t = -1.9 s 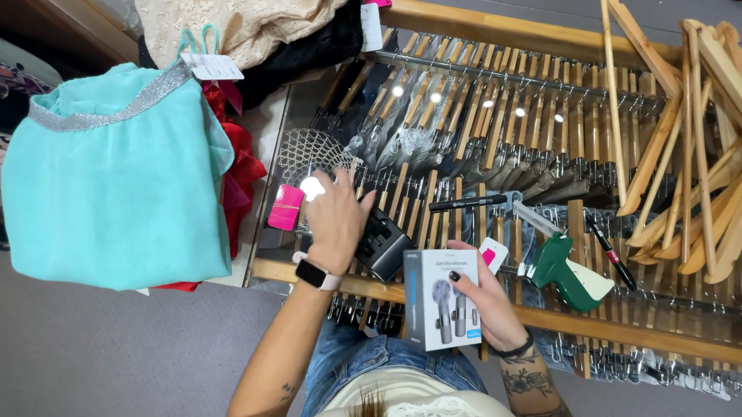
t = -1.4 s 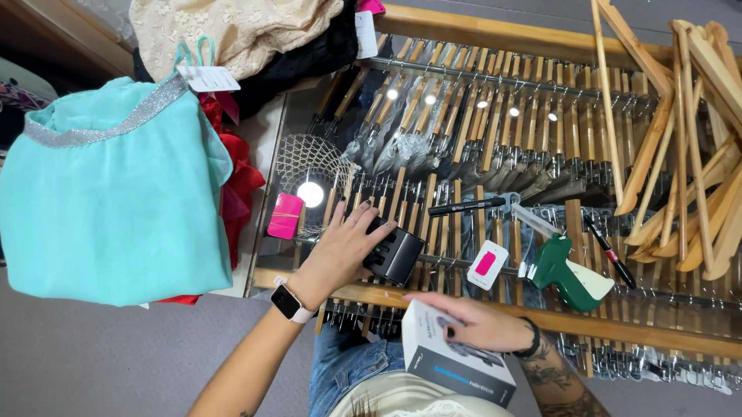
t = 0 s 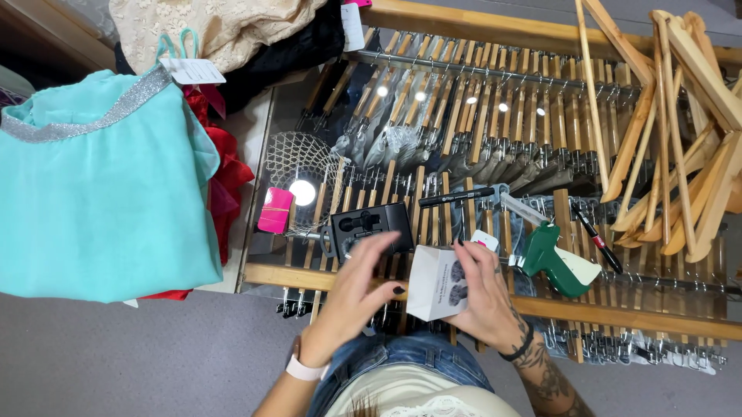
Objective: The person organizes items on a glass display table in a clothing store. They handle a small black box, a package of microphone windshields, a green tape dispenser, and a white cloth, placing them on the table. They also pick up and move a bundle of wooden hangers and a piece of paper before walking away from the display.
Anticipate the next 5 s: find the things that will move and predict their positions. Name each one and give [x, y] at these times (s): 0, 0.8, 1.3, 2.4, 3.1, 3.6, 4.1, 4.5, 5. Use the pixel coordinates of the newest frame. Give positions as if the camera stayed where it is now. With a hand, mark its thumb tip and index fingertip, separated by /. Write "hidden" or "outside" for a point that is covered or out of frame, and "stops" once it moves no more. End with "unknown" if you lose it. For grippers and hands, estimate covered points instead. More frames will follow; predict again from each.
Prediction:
white microphone box sleeve: [442, 284] [460, 236] [465, 237] [465, 239] [475, 252] [470, 244] [470, 243] [485, 241] [422, 275]
black microphone tray: [370, 231] [387, 233] [394, 248] [403, 245] [409, 253] [405, 247] [400, 242] [407, 234] [407, 205]
left hand: [401, 280]/[397, 236] [384, 271]/[361, 211] [388, 289]/[376, 217] [415, 283]/[413, 219] [416, 296]/[417, 239] [425, 302]/[414, 225] [414, 245]/[417, 235] [417, 245]/[375, 177] [408, 248]/[393, 213]
right hand: [429, 310]/[459, 247] [449, 259]/[467, 203] [446, 271]/[456, 200] [488, 224]/[492, 183] [505, 238]/[520, 193] [499, 231]/[511, 193] [497, 229]/[515, 190] [515, 230]/[543, 193] [451, 282]/[469, 261]

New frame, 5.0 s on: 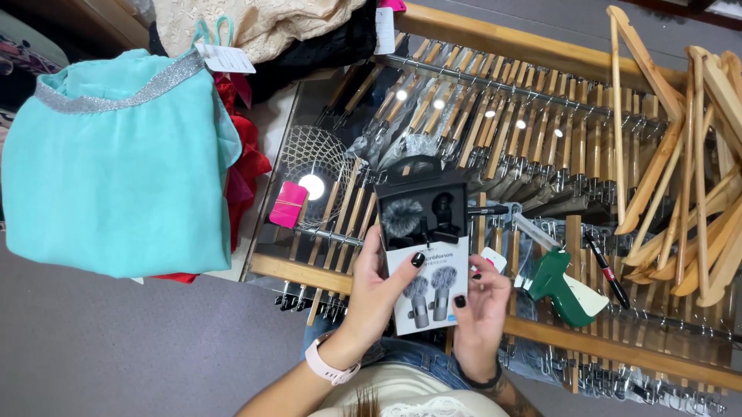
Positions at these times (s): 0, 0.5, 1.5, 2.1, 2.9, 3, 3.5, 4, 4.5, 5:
white microphone box sleeve: [429, 287] [425, 325] [426, 331] [409, 355] [405, 357] [403, 357] [403, 360] [403, 359] [403, 357] [410, 360]
black microphone tray: [422, 215] [432, 250] [438, 261] [420, 286] [414, 286] [412, 285] [410, 297] stops
left hand: [419, 259]/[407, 222] [429, 282]/[418, 246] [438, 290]/[422, 253] [421, 312]/[412, 278] [403, 284]/[401, 260] [398, 285]/[399, 259] [393, 292]/[397, 275] [387, 293]/[395, 278] [388, 300]/[394, 258] [399, 307]/[414, 264]
right hand: [457, 297]/[477, 278] [461, 277]/[469, 267] [462, 282]/[480, 244] [431, 307]/[436, 243] [430, 306]/[431, 248] [430, 306]/[430, 271] [422, 315]/[428, 280] [413, 318]/[421, 279] [424, 304]/[410, 303] [416, 309]/[420, 315]

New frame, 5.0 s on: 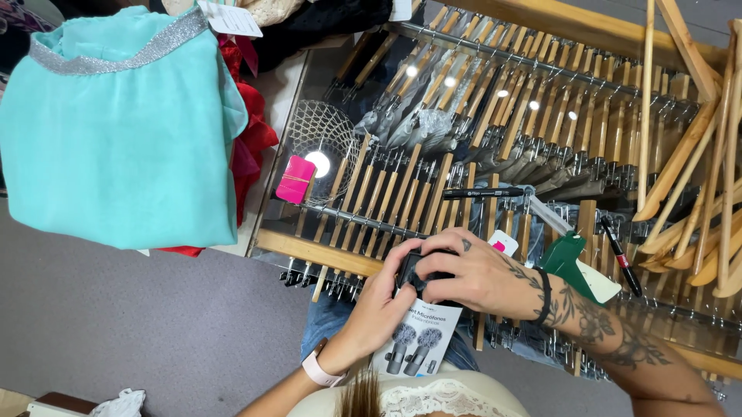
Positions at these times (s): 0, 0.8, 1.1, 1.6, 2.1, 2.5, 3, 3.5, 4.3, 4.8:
white microphone box sleeve: [417, 339] [419, 333] [418, 340] [407, 324] [395, 313] [398, 313] [403, 319] [401, 321] [401, 329] [403, 334]
black microphone tray: [417, 272] [423, 267] [432, 260] [421, 242] [408, 227] [414, 225] [416, 231] [417, 238] [415, 240] [426, 245]
small black microphone receiver: hidden hidden hidden hidden [427, 234] [453, 199] [414, 260] [417, 263] hidden hidden
left hand: [409, 287]/[425, 243] [392, 310]/[426, 313] [391, 322]/[435, 311] [385, 299]/[422, 287] [377, 284]/[417, 279] [377, 279]/[420, 272] [374, 281]/[428, 277] [372, 285]/[434, 284] [376, 290]/[426, 287] [379, 300]/[419, 297]
right hand: [425, 289]/[430, 295] [428, 246]/[413, 233] [451, 231]/[443, 190] [431, 263]/[426, 264] [432, 224]/[424, 228] [466, 203]/[456, 203] [430, 243]/[419, 245] [424, 248]/[416, 248] [421, 269]/[414, 272] [438, 289]/[423, 280]

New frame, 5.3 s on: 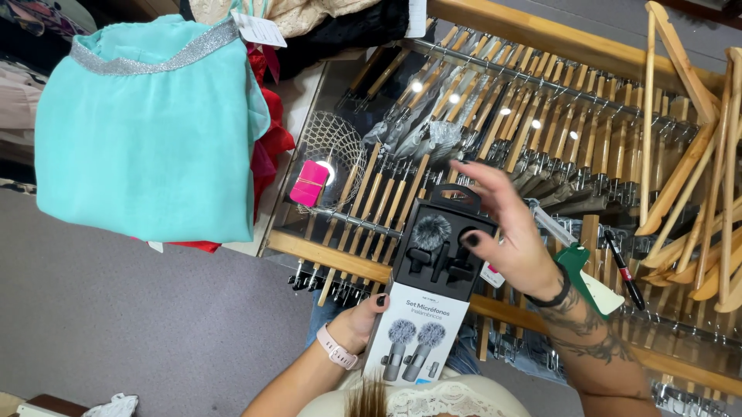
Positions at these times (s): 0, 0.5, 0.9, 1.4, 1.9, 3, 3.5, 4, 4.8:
white microphone box sleeve: [415, 336] [403, 317] [411, 325] [407, 255] [388, 238] [389, 237] [355, 210] stops
black microphone tray: [444, 248] [411, 257] [415, 266] [420, 205] [396, 193] [397, 194] [360, 170] stops
left hand: [393, 292]/[431, 300] [390, 287]/[433, 288] [395, 275]/[441, 282] [391, 272]/[394, 254] [368, 243]/[358, 217] [402, 290]/[409, 265] [363, 211]/[391, 217] [366, 204]/[372, 211] [376, 212]/[379, 224]
right hand: [466, 235]/[462, 166] [413, 287]/[391, 249] [416, 299]/[390, 271] [427, 214]/[413, 196] [430, 151]/[423, 145] [392, 148]/[398, 148] [389, 216]/[393, 214] [435, 170]/[433, 168] [405, 182]/[402, 185]

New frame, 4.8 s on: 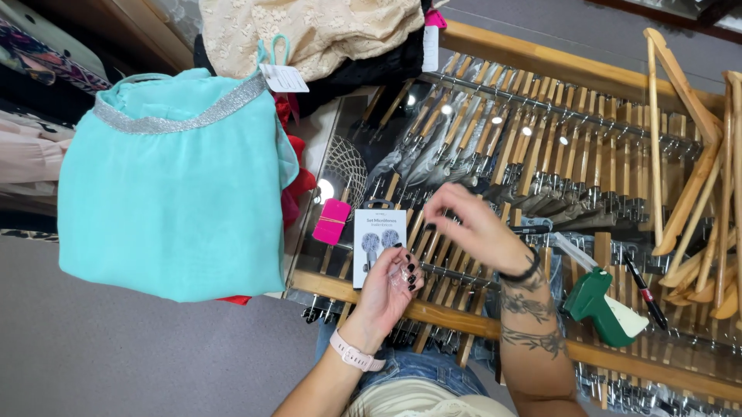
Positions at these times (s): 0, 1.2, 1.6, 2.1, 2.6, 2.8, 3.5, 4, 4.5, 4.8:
white microphone box sleeve: [378, 244] [378, 244] [378, 244] [391, 230] [405, 209] stops
clear plastic wrapper scraps: [401, 276] [394, 283] [392, 293] [325, 311] [381, 317] [389, 304] [440, 298] [422, 309] [436, 321] [439, 318]
left hand: [400, 247]/[404, 259] [393, 251]/[393, 264] [387, 251]/[385, 278] [318, 273]/[314, 304] [381, 278]/[373, 305] [388, 267]/[380, 295] [443, 266]/[442, 287] [425, 276]/[415, 299] [442, 288]/[432, 311] [445, 285]/[435, 308]
right hand: [429, 217]/[426, 220] [397, 250]/[395, 249] [419, 263]/[409, 255] [377, 268]/[371, 243] [498, 202]/[506, 199] [499, 201]/[504, 202] [464, 282]/[460, 281] [466, 289]/[468, 288] [485, 297]/[489, 296] [480, 285]/[487, 286]

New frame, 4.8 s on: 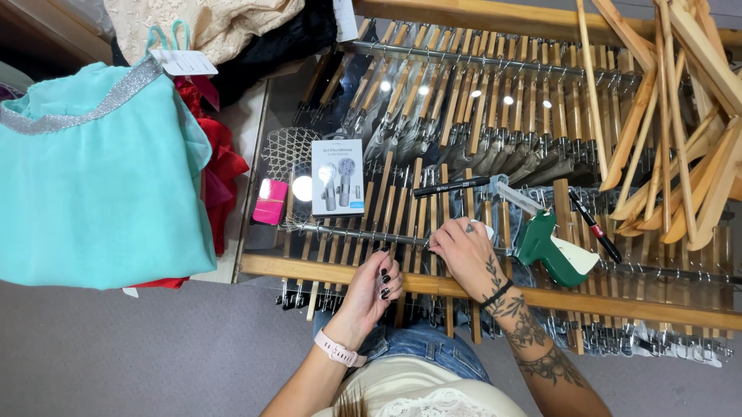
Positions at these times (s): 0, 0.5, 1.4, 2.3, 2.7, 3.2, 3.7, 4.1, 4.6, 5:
black marker: [451, 186] [451, 186] [451, 186] [505, 199] [477, 229] [470, 261] [393, 256] [395, 254] [501, 243] [446, 240]
black and red marker: [596, 229] [596, 229] [579, 214] [509, 208] [479, 237] [475, 269] [401, 263] [402, 261] [493, 284] [451, 284]
white tags with pink label: [482, 231] [482, 231] [482, 231] [482, 231] [466, 250] [451, 276] [401, 278] [387, 270] [344, 277] [340, 284]
left hand: [389, 249]/[381, 272] [401, 243]/[395, 258] [386, 242]/[377, 263] [361, 254]/[352, 275] [383, 245]/[370, 271] [397, 244]/[392, 269] [399, 263]/[406, 264] [382, 248]/[393, 251] [340, 252]/[363, 262] [296, 270]/[355, 256]
right hand: [430, 246]/[438, 246] [383, 267]/[388, 269] [583, 224]/[595, 218] [498, 208]/[502, 188] [460, 254]/[482, 224] [454, 277]/[454, 253] [409, 272]/[393, 253] [388, 263]/[386, 242] [479, 244]/[481, 227] [432, 242]/[427, 230]

